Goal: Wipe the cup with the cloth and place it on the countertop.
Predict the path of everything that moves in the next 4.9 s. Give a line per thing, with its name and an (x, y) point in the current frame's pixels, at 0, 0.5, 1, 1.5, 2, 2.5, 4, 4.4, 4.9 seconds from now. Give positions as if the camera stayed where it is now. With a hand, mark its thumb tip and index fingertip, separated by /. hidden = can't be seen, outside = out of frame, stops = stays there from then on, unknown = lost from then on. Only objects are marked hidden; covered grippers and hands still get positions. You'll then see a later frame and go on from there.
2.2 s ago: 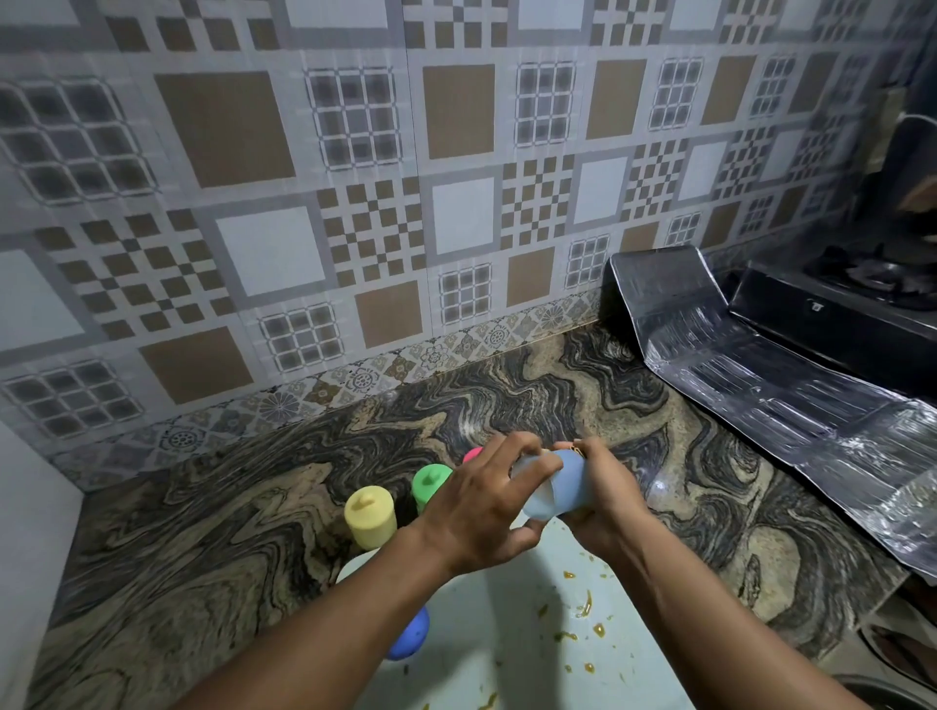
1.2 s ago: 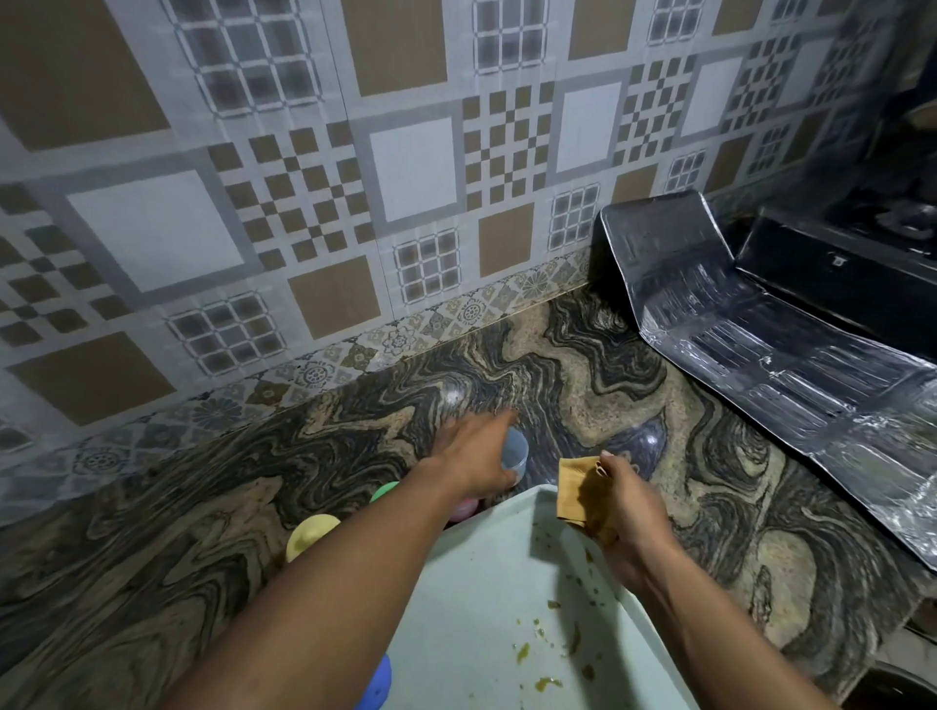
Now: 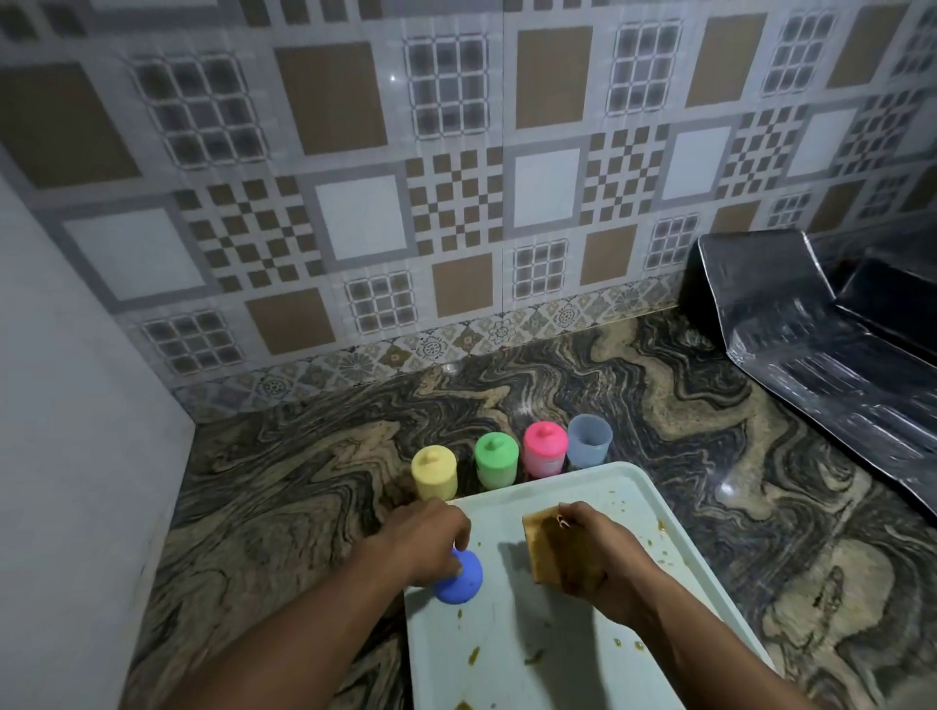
blue sippy lid: (458, 577) (482, 544) (493, 497) (528, 475) (520, 518) (533, 491) (539, 452) (542, 464) (540, 465)
yellow cloth: (553, 547) (536, 523) (514, 548) (542, 500) (555, 527) (564, 504) (558, 460) (564, 468) (562, 469)
left hand: (457, 563)/(460, 540) (474, 535)/(465, 532) (484, 491)/(473, 496) (529, 478)/(511, 492) (523, 482)/(511, 493) (534, 454)/(526, 483) (521, 390)/(524, 431) (543, 394)/(532, 437) (539, 394)/(536, 436)
right hand: (559, 511)/(544, 521) (519, 526)/(509, 520) (533, 558)/(502, 540) (548, 480)/(522, 478) (534, 481)/(532, 486) (553, 463)/(551, 469) (558, 421)/(552, 431) (557, 429)/(554, 442) (554, 426)/(553, 439)

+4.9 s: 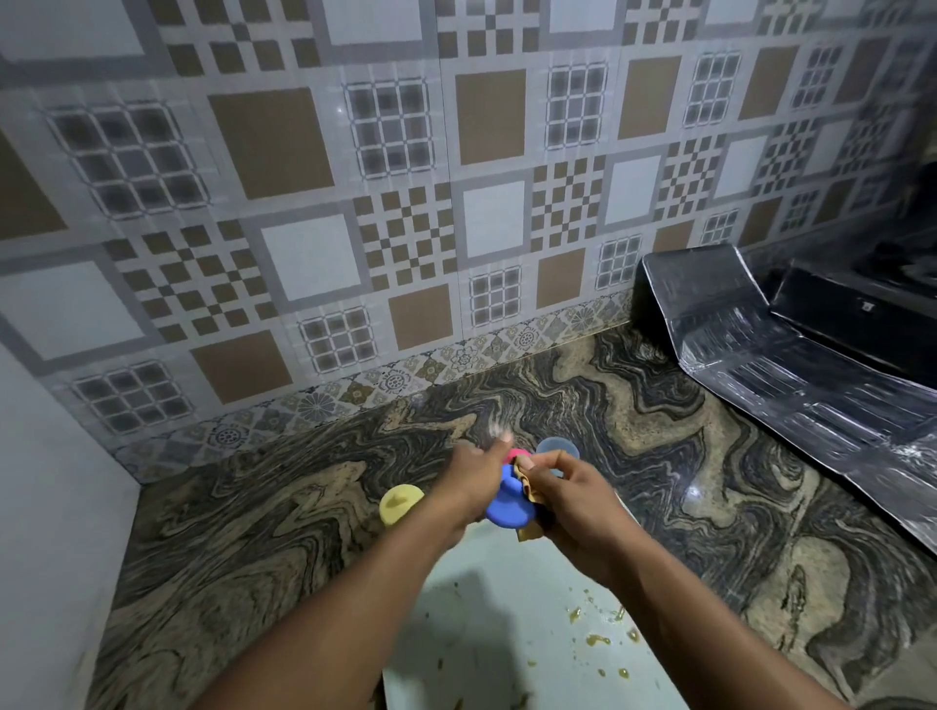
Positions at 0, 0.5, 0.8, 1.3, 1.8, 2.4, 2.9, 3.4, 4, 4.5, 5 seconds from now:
blue sippy lid: (509, 498) (510, 480) (517, 487) (518, 488) (524, 483) (533, 471) (545, 477) (565, 449) stops
yellow cloth: (531, 501) (530, 495) (543, 500) (548, 498) (550, 490) (548, 494) (582, 502) (602, 505) (596, 505) (594, 509) (598, 515)
left hand: (503, 425)/(503, 468) (485, 419)/(498, 451) (490, 416)/(511, 472) (493, 414)/(510, 467) (506, 420)/(511, 475) (530, 441)/(518, 451) (538, 469)/(538, 465) (561, 441)/(554, 438) (565, 440)/(558, 437) (567, 444)/(558, 441) (566, 435)/(554, 424)
right hand: (520, 458)/(520, 471) (529, 455)/(526, 466) (537, 457)/(535, 472) (533, 454)/(534, 467) (545, 453)/(543, 465) (561, 459)/(557, 464) (603, 479)/(597, 481) (617, 483)/(608, 482) (612, 477)/(596, 483) (606, 516)/(594, 499) (594, 514)/(583, 502)

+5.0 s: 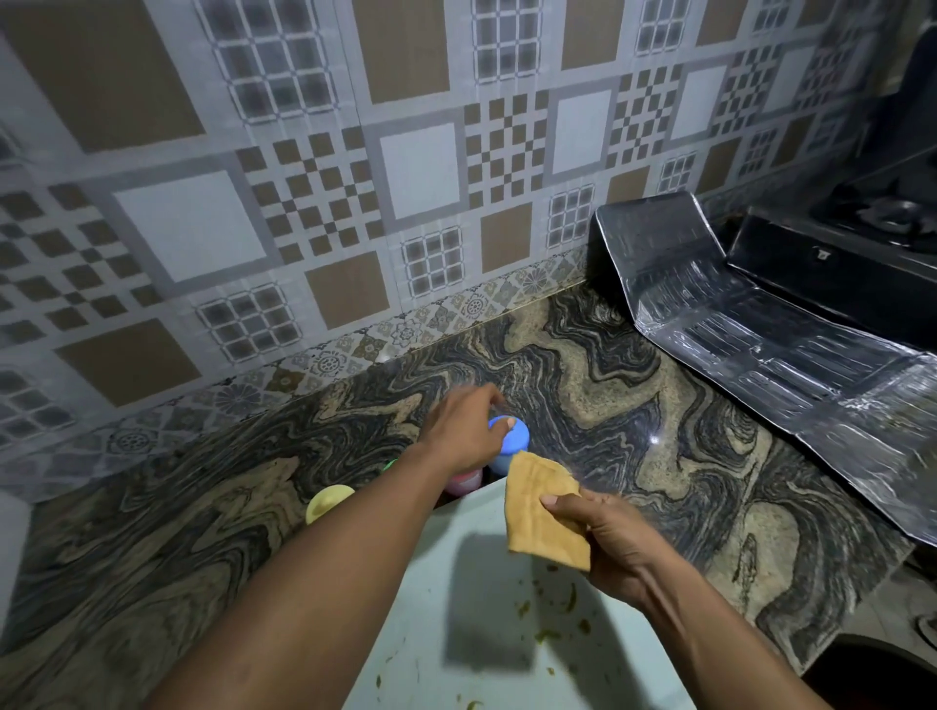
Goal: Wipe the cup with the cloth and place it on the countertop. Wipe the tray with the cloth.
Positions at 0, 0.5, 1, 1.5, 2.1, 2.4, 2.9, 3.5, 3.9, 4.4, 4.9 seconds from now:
blue sippy lid: (511, 435) (494, 445) stops
yellow cloth: (543, 509) (468, 575) (382, 564) (347, 611) outside outside outside outside outside outside (420, 645)
left hand: (512, 418)/(499, 406) (362, 501)/(347, 527) (308, 604)/(303, 644) (305, 608)/(302, 650) (307, 600)/(307, 642) (308, 597)/(308, 643) (318, 627)/(293, 682) (320, 624)/(295, 678) (320, 625)/(299, 678) (322, 619)/(306, 673) (325, 670)/(309, 681)
right hand: (539, 510)/(528, 494) (460, 590)/(444, 569) (387, 551)/(393, 563) (379, 624)/(360, 601) outside outside outside outside/(382, 708) outside outside (461, 685)/(434, 660)

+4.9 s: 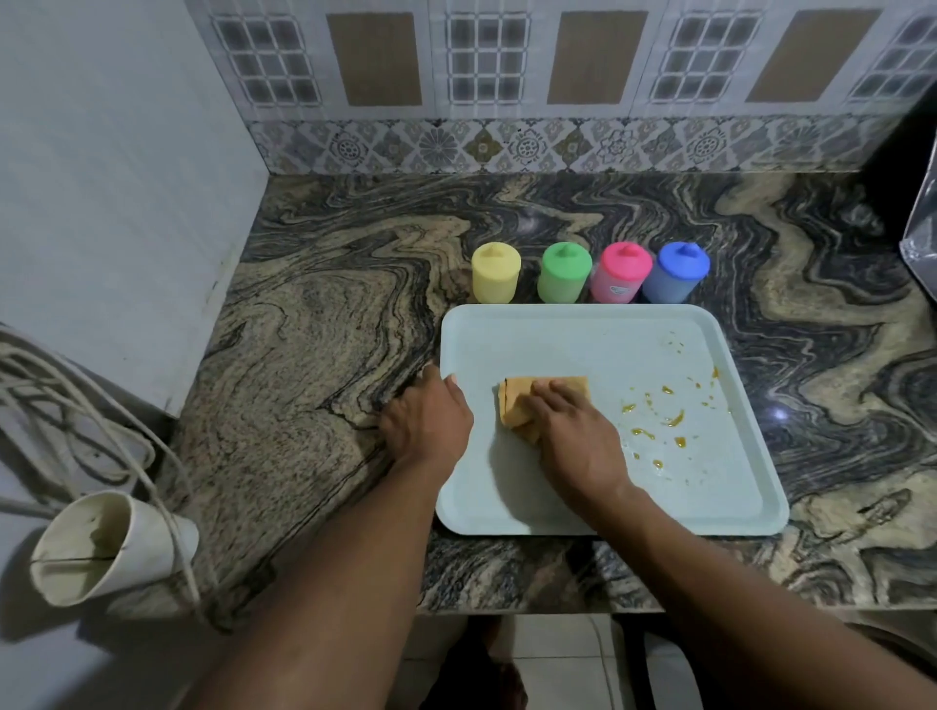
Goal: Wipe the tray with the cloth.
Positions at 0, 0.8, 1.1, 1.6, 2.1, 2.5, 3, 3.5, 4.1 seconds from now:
yellow cloth: (527, 400) (511, 331) (520, 430) (485, 321) (463, 406) (471, 490) (531, 419) (638, 319) (624, 495)
left hand: (451, 376)/(433, 380) (450, 374)/(432, 379) (449, 374)/(434, 384) (438, 374)/(434, 401) (439, 375)/(442, 392) (442, 373)/(440, 380) (445, 369)/(438, 399) (551, 381)/(537, 336) (556, 388)/(542, 343)
right hand: (549, 443)/(533, 416) (537, 349)/(523, 337) (550, 469)/(527, 432) (510, 337)/(490, 314) (474, 452)/(457, 422) (516, 496)/(472, 476) (555, 453)/(535, 445) (669, 335)/(641, 319) (660, 554)/(617, 513)

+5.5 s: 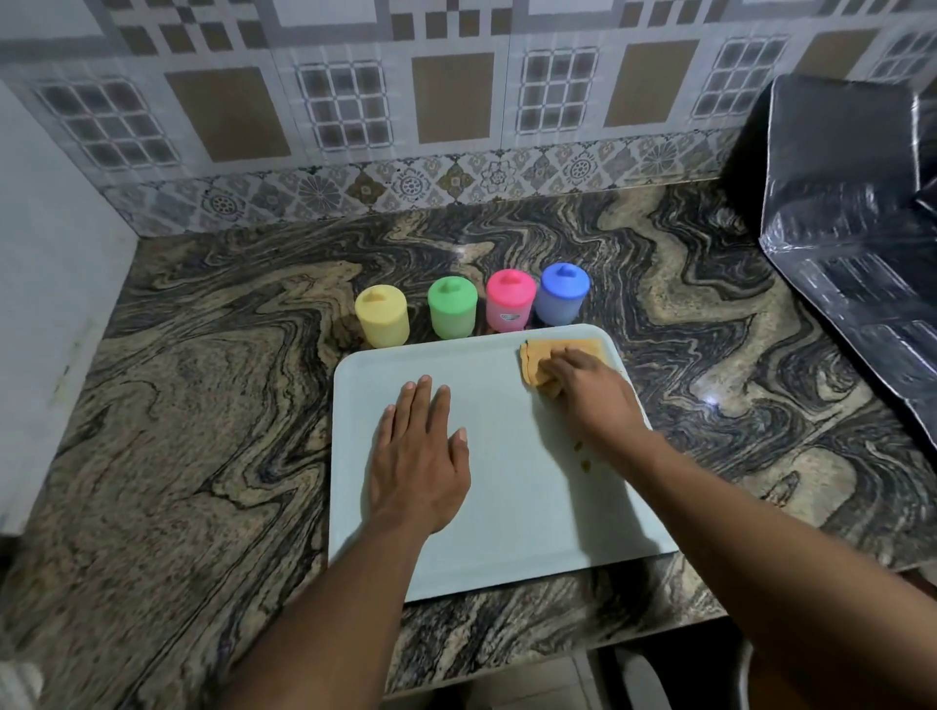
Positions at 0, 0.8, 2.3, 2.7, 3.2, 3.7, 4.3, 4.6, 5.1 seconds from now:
yellow cloth: (548, 360) (612, 384) (590, 511) (579, 354) (583, 441) (624, 441) (535, 382) (548, 474) (579, 435)
right hand: (561, 388)/(546, 371) (648, 398)/(614, 384) (636, 558)/(600, 525) (620, 367)/(592, 355) (616, 470)/(594, 448) (642, 438)/(643, 443) (568, 403)/(538, 384) (585, 494)/(552, 466) (586, 451)/(564, 419)

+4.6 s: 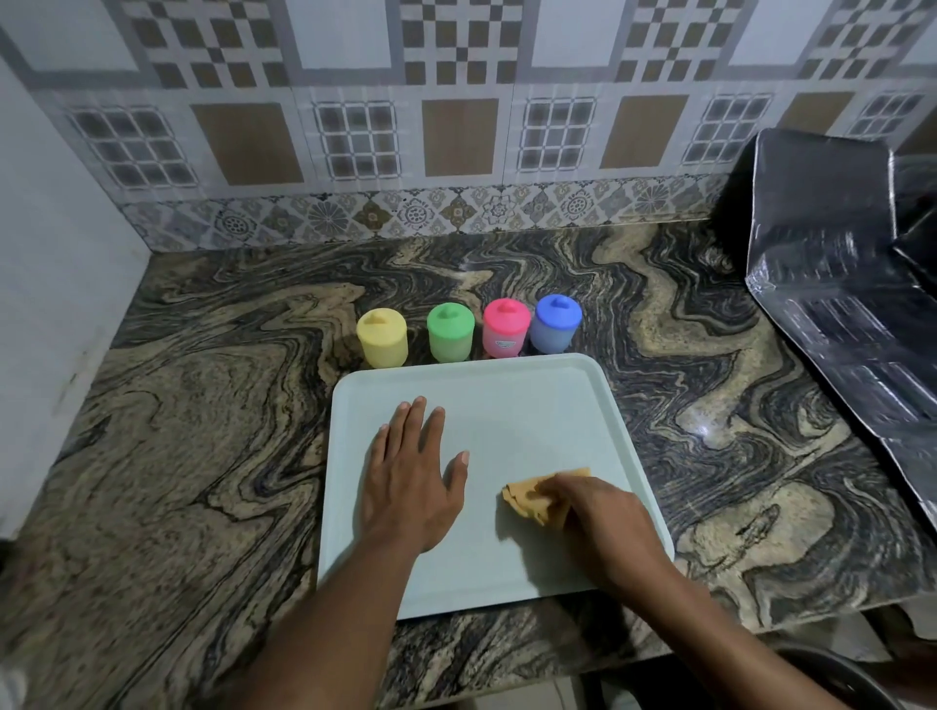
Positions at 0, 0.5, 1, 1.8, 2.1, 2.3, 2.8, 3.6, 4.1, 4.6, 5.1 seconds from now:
yellow cloth: (536, 498) (566, 461) (535, 441) (547, 390) (572, 372) (588, 359) (558, 371) (367, 390) (359, 530) (484, 422) (470, 456)
left hand: (459, 450)/(436, 405) (460, 450)/(435, 406) (454, 444)/(440, 401) (347, 386)/(342, 381) (344, 386)/(338, 395) (345, 384)/(338, 401) (345, 382)/(340, 393) (345, 381)/(343, 387) (348, 377)/(341, 394) (361, 397)/(347, 375) (428, 452)/(416, 403)
right hand: (570, 519)/(540, 489) (572, 477)/(553, 444) (547, 445)/(543, 417) (563, 397)/(557, 385) (574, 374)/(579, 363) (591, 352)/(591, 341) (552, 404)/(545, 379) (357, 421)/(357, 421) (372, 591)/(357, 566) (495, 419)/(474, 408) (492, 495)/(475, 479)

